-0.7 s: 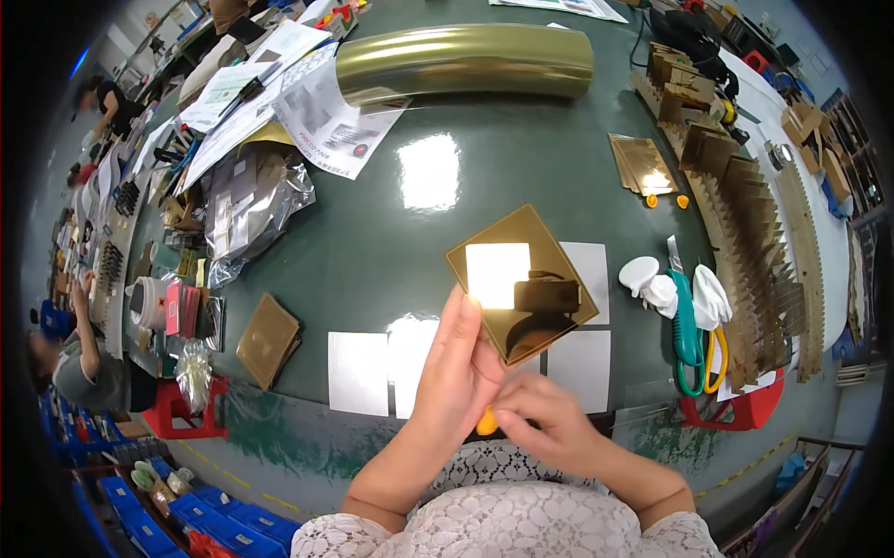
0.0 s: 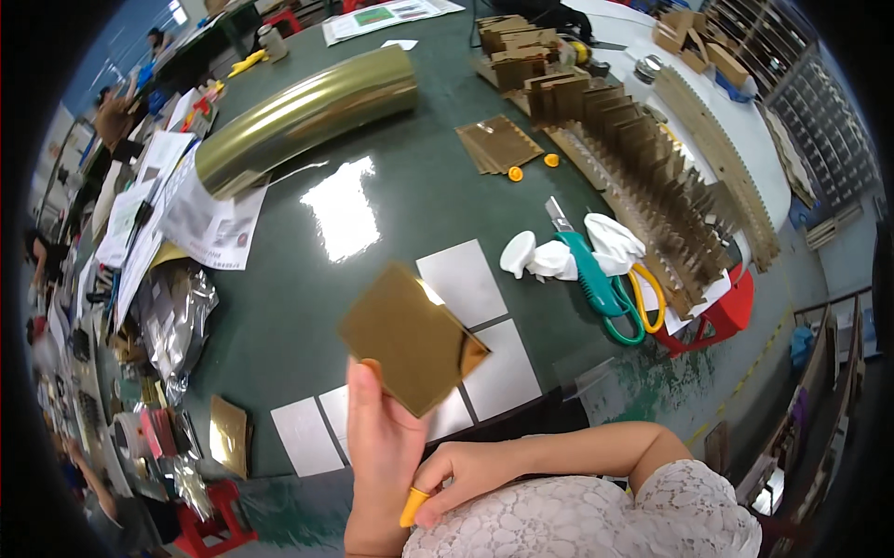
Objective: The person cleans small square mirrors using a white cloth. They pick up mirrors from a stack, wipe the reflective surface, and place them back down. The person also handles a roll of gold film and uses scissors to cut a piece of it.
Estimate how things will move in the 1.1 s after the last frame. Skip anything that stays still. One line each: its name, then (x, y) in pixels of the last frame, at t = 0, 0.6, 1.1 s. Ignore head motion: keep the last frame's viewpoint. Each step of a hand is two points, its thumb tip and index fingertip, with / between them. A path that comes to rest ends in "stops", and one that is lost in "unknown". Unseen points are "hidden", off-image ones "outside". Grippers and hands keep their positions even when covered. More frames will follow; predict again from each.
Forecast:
square gold mirror: (412, 339) (480, 407) (468, 411)
left hand: (354, 368)/(373, 322) (425, 383)/(458, 363) (364, 388)/(436, 363)
right hand: (419, 510)/(416, 519) (548, 297)/(511, 274) (505, 358)/(474, 323)

